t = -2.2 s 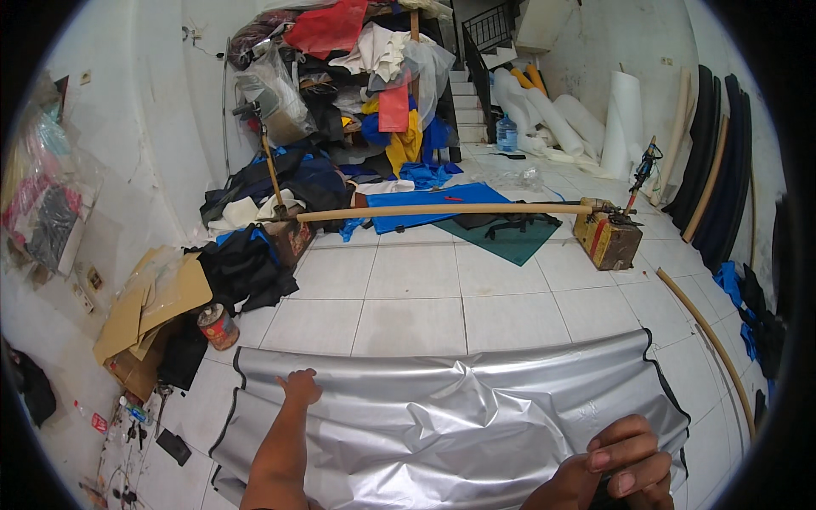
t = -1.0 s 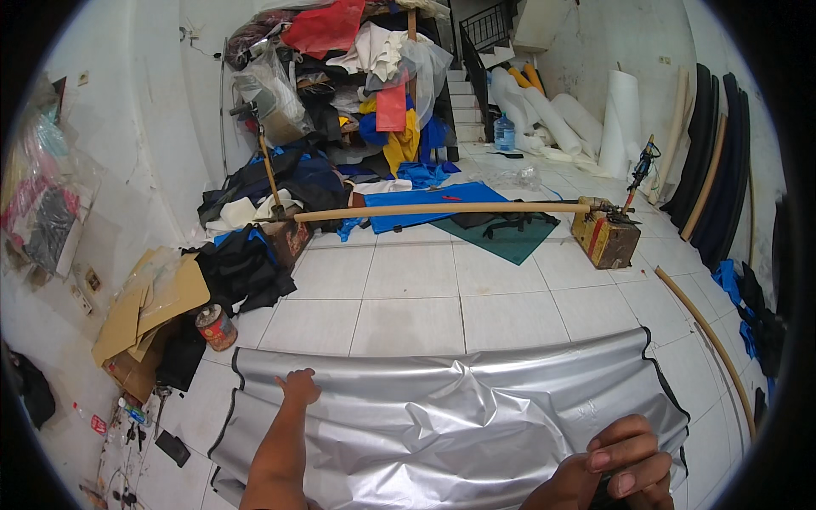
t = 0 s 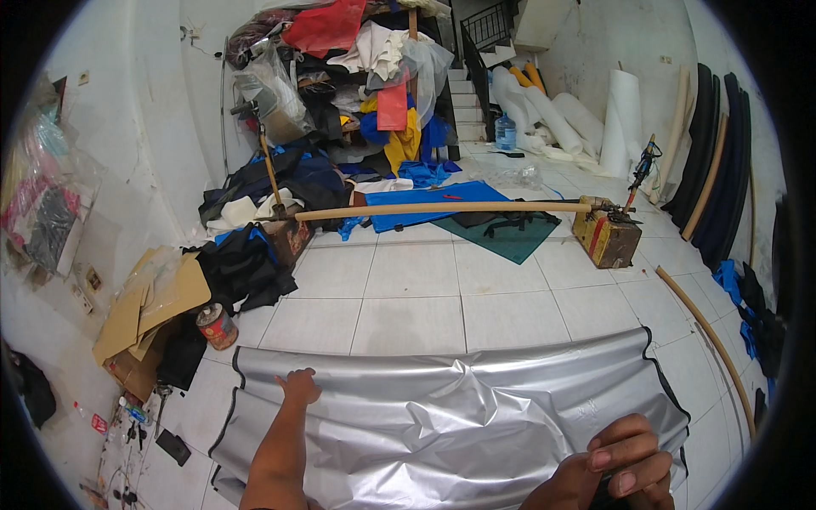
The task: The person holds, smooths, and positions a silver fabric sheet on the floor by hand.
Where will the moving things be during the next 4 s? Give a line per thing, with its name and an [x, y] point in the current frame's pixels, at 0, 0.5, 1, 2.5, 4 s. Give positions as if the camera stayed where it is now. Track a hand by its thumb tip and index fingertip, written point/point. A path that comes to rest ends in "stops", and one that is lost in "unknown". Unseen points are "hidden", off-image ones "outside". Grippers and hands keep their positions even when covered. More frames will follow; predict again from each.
right hand: [603, 470]/[615, 488] [599, 470]/[610, 484] outside [612, 504]/[606, 494] outside/[613, 501]

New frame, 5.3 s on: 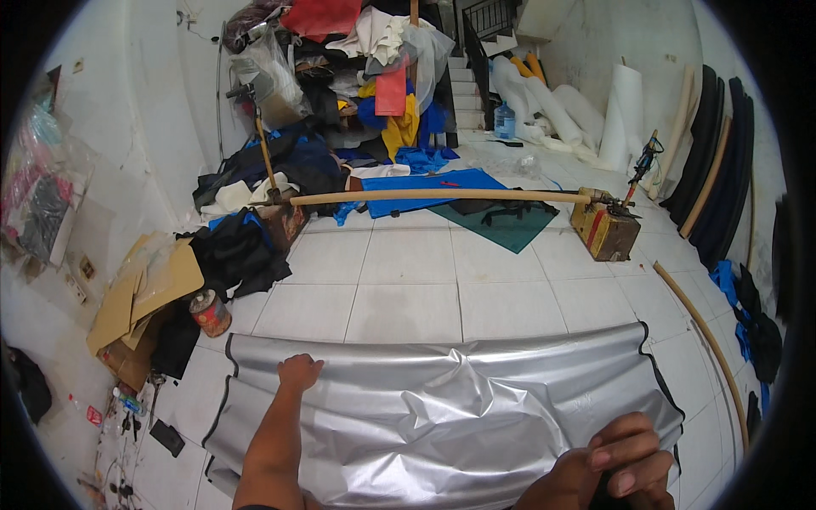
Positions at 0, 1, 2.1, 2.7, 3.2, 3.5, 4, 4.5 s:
left hand: [317, 363]/[308, 365] [315, 357]/[301, 367] [314, 354]/[304, 362] [300, 360]/[300, 354] [312, 371]/[301, 356] [312, 372]/[300, 357] [304, 372]/[295, 363] [296, 367]/[294, 359]
right hand: outside/[634, 499] outside [624, 505]/[630, 498] outside/[650, 508] outside [623, 505]/[619, 498] outside/[630, 508] outside/[632, 501]

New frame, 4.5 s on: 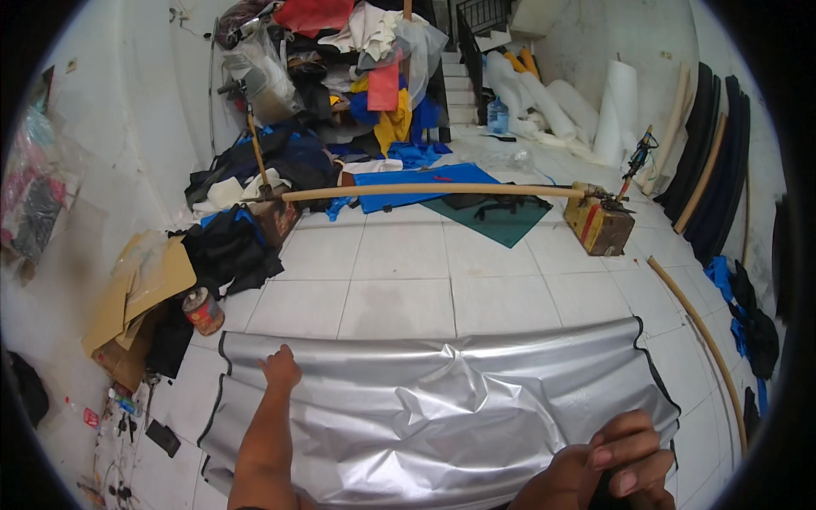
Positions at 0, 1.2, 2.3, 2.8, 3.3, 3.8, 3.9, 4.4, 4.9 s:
right hand: outside/[629, 501] outside/[640, 506] outside outside outside/[644, 509] outside/[642, 506] outside/[668, 497] [613, 499]/[611, 488] outside

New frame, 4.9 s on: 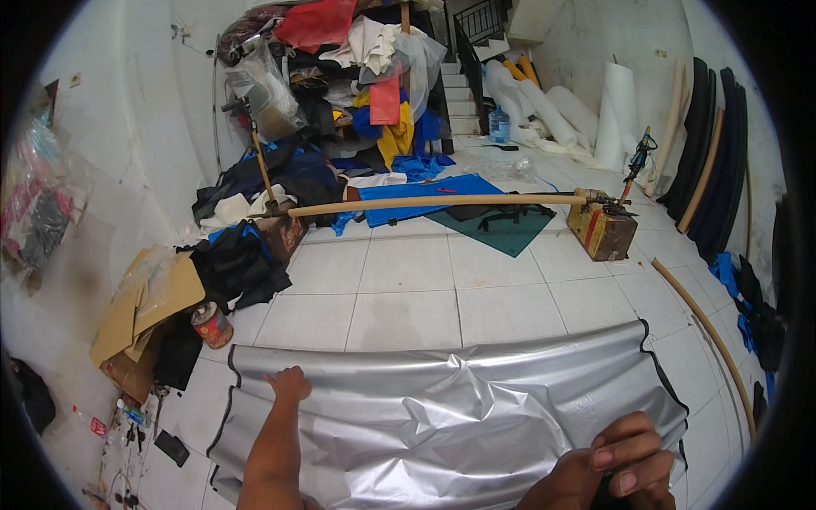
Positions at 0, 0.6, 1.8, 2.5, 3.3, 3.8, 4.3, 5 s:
left hand: [304, 382]/[297, 377] [307, 374]/[300, 369] [303, 368]/[293, 352] [295, 370]/[294, 357] [292, 370]/[295, 355] [298, 373]/[296, 359] stops
right hand: outside outside/[645, 496] [623, 502]/[613, 495] outside/[633, 502] outside/[665, 499] [618, 508]/[632, 500] outside/[657, 498] outside

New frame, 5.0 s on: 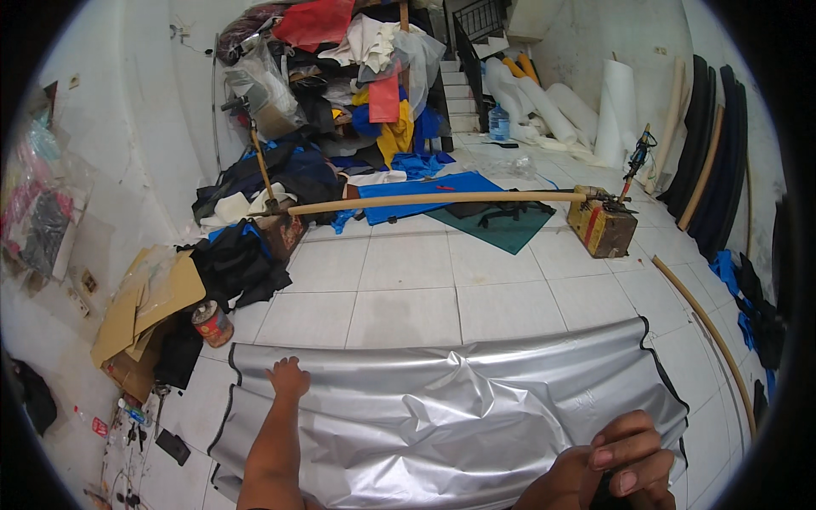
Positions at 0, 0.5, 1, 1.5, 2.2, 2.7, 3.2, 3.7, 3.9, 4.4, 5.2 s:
black smartphone: hidden hidden hidden hidden [582, 486] [580, 491] [581, 488] [577, 491] [576, 490] [573, 491] [527, 489]
left hand: [302, 375]/[295, 363] [303, 375]/[293, 363] [309, 371]/[297, 358] [307, 372]/[296, 359] [303, 375]/[293, 363] [304, 376]/[292, 363] [302, 376]/[292, 365] [303, 376]/[292, 364] [303, 375]/[292, 365] [303, 375]/[292, 365] [279, 347]/[263, 342]
right hand: outside outside/[667, 500] outside outside/[546, 504] outside/[619, 485] outside/[639, 491] outside/[609, 490] outside/[605, 491] outside/[616, 490] outside/[598, 490] outside/[550, 485]

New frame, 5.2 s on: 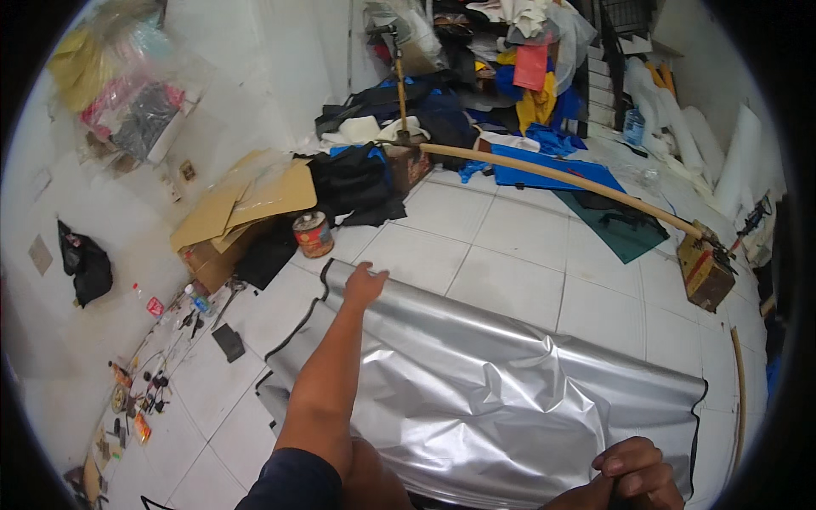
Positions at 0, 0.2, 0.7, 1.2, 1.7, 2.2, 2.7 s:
silver fabric sheet: [477, 395] [477, 395] [464, 396] [451, 394] [458, 392] [468, 390] [468, 390]
black smartphone: [616, 495] [613, 488] [600, 477] [572, 463] [585, 465] [609, 472] [610, 249]
left hand: [386, 275]/[369, 265] [352, 261]/[335, 253] [393, 403]/[374, 380] [389, 413]/[369, 390] [375, 390]/[354, 371] [485, 316]/[489, 270] [534, 251]/[559, 247]
right hand: outside/[642, 495] outside/[627, 488] outside/[642, 493] outside/[601, 475] outside/[630, 485] outside/[628, 479] [647, 303]/[576, 269]

